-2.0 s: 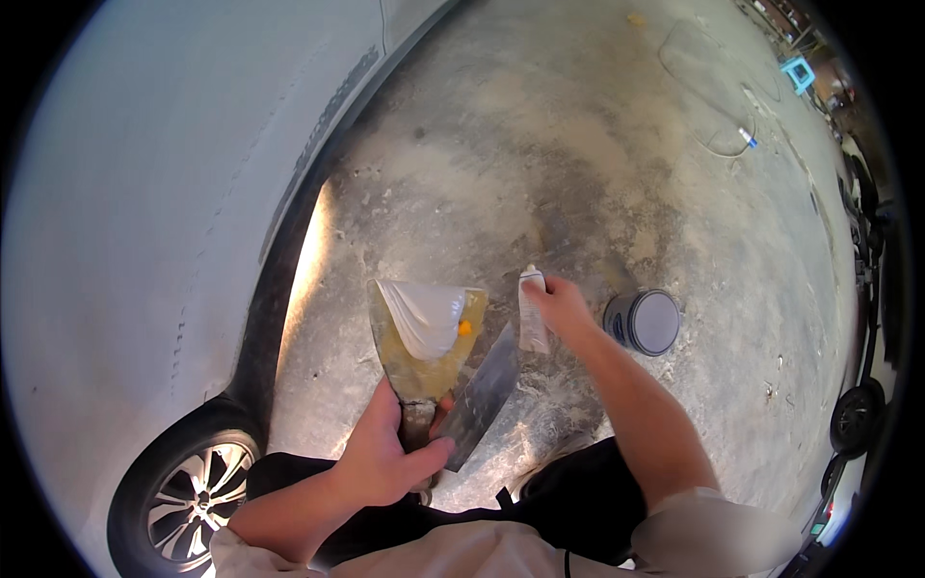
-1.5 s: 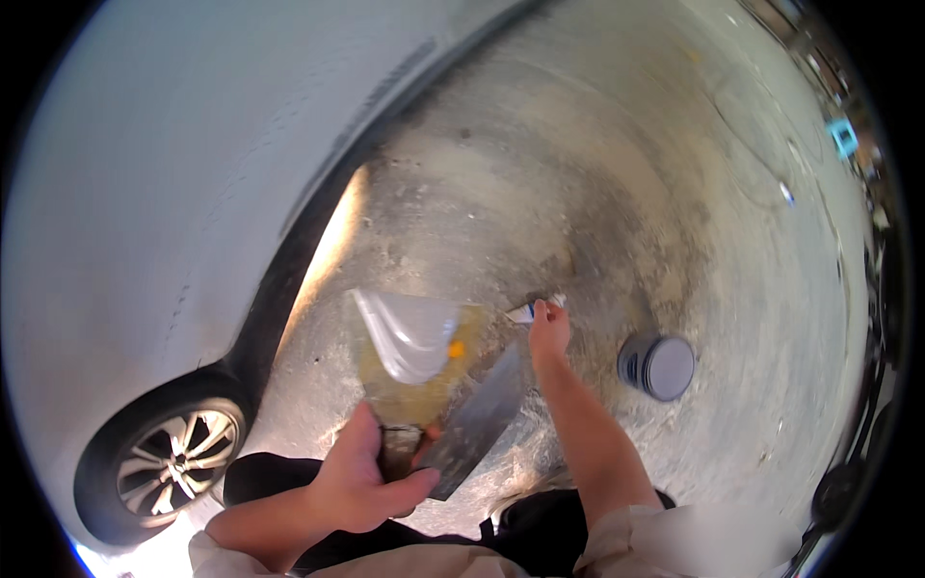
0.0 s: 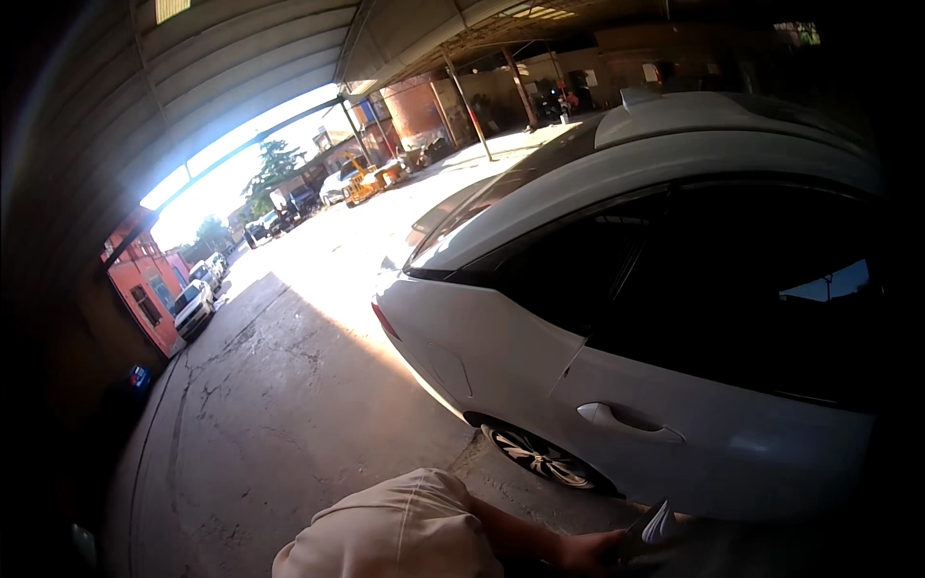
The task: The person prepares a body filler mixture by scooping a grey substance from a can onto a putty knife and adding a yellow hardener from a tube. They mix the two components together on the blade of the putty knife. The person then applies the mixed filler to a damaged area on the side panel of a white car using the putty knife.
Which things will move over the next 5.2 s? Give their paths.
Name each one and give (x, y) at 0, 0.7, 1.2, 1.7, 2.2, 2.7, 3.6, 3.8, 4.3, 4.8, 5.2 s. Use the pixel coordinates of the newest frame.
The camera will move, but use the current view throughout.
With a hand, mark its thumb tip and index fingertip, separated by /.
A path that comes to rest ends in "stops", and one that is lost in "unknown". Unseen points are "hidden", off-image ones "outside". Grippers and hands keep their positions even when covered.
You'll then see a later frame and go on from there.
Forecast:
putty knife with yellowish blade: (650, 529) outside outside outside outside outside outside outside outside outside outside
left hand: (610, 576)/(635, 552) outside outside outside outside outside outside outside outside outside outside
right hand: (628, 550)/(625, 550) outside unknown

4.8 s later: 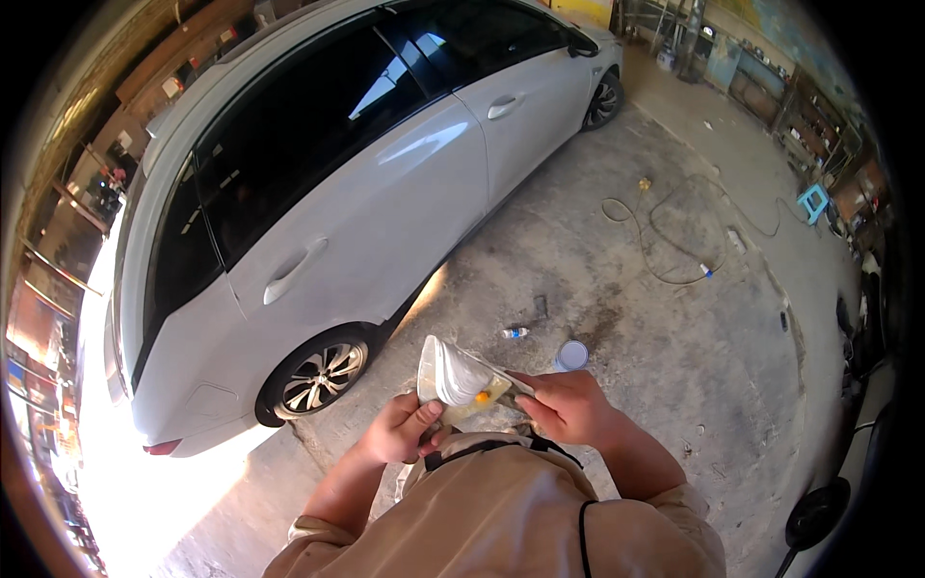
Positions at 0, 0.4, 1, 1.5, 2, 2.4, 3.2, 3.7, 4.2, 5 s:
putty knife with yellowish blade: (455, 384) (429, 367) (481, 385) (475, 398) (466, 409) (462, 407) (440, 358) (462, 369) (463, 379) (449, 405)
rectangular metal scraper: (504, 377) (506, 376) (512, 395) (515, 400) (512, 408) (510, 404) (556, 304) (504, 336) (496, 362) (486, 393)
left hand: (435, 403)/(441, 428) (437, 396)/(445, 386) (453, 410)/(471, 365) (443, 418)/(466, 379) (431, 428)/(457, 394) (425, 423)/(457, 395) (425, 397)/(444, 394) (439, 393)/(445, 420) (439, 399)/(439, 427) (426, 426)/(428, 453)
right hand: (522, 404)/(510, 378) (522, 368)/(508, 353) (513, 382)/(494, 366) (526, 388)/(508, 372) (522, 394)/(504, 379) (519, 389)/(499, 374) (575, 325)/(572, 294) (513, 361)/(499, 341) (515, 387)/(481, 358) (500, 414)/(478, 391)

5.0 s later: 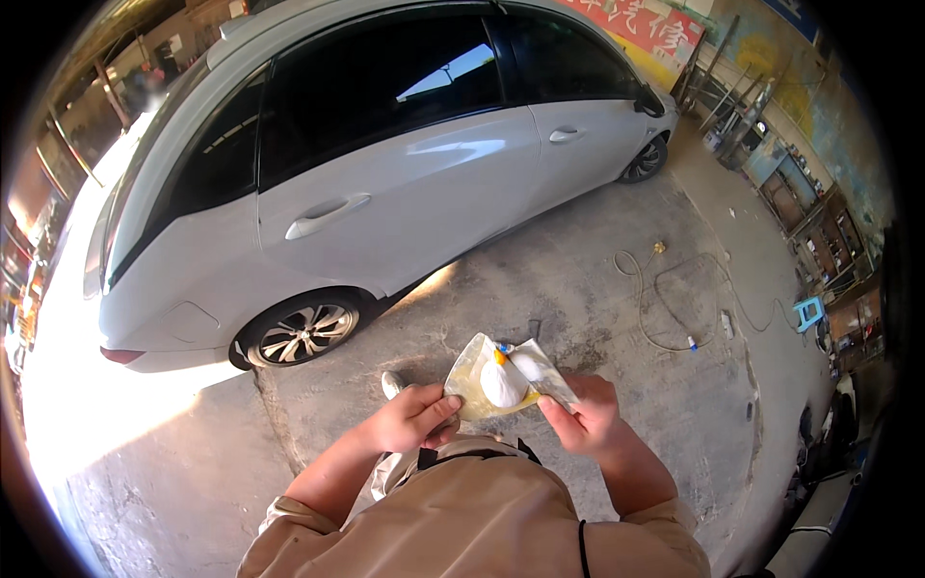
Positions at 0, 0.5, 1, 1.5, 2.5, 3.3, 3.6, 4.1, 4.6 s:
putty knife with yellowish blade: (483, 383) (460, 380) (431, 334) (447, 344) (462, 353) (486, 376) (488, 380) (478, 345) (485, 360)
rectangular metal scraper: (542, 373) (519, 381) (502, 347) (489, 333) (500, 332) (522, 379) (539, 372) (580, 304) (525, 341)
left hand: (457, 398)/(447, 427) (431, 395)/(441, 416) (447, 378)/(445, 356) (464, 381)/(465, 367) (448, 391)/(450, 391) (448, 395)/(473, 360) (437, 394)/(472, 365) (456, 381)/(461, 392) (463, 391)/(454, 407)
right hand: (546, 397)/(540, 368) (536, 402)/(528, 382) (517, 370)/(511, 344) (495, 361)/(479, 332) (523, 345)/(512, 333) (528, 360)/(510, 349) (550, 354)/(529, 341) (587, 326)/(586, 310) (544, 360)/(526, 340)

